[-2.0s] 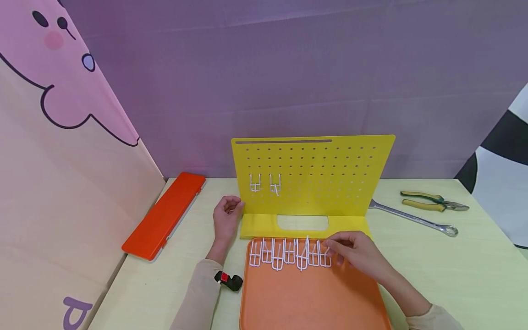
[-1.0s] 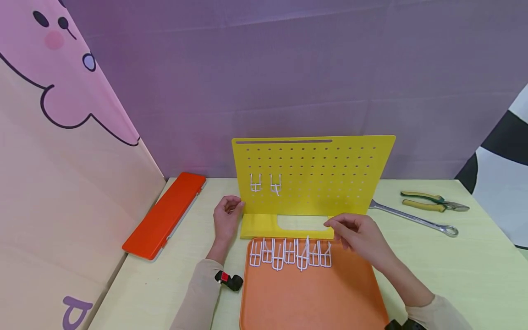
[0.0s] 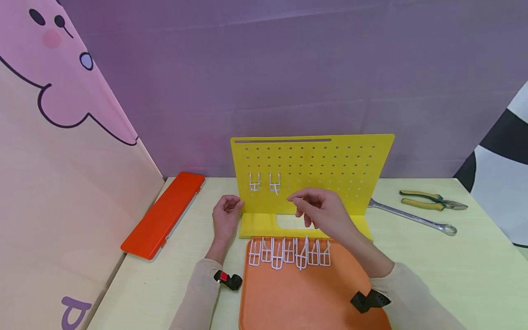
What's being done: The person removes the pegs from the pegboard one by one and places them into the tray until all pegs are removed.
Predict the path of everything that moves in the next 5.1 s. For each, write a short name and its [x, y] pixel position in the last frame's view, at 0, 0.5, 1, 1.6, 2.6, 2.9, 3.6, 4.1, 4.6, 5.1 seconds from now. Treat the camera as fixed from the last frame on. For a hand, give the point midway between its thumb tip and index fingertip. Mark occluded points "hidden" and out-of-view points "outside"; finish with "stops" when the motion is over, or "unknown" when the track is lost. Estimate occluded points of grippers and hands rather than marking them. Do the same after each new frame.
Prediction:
white wire peg hook: [255, 184] [255, 184] [255, 184] [254, 184] [254, 184] [255, 185] [260, 189] [281, 192] [302, 198] [325, 217]
right hand: [301, 201] [279, 198] [264, 193] [260, 190] [261, 190] [262, 191] [269, 192] [289, 192] [312, 199] [335, 209]

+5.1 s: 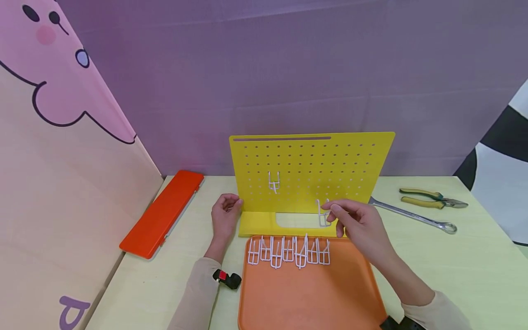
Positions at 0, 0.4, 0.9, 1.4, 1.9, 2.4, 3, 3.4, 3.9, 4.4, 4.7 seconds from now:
white wire peg hook: [324, 216] [336, 227] [340, 246] [337, 253] stops
right hand: [335, 208] [345, 216] [346, 233] [345, 237] [344, 236] [342, 235] [344, 218] [332, 211] [311, 203] [295, 191] [288, 188]

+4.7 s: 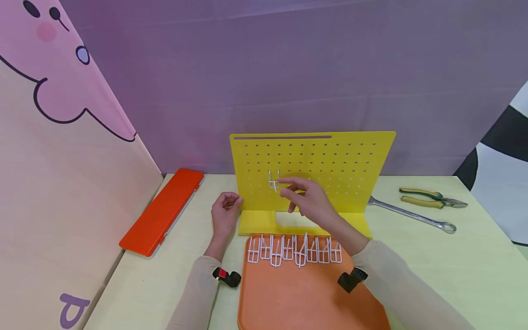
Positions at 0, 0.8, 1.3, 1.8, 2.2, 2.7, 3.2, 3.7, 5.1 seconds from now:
white wire peg hook: [274, 182] [274, 182] [274, 182] [277, 183] [289, 185] [312, 190] [330, 203] [346, 221] [350, 253]
right hand: [288, 187] [282, 191] [283, 191] [287, 190] [300, 188] [322, 190] [342, 200] [357, 214] [360, 242]

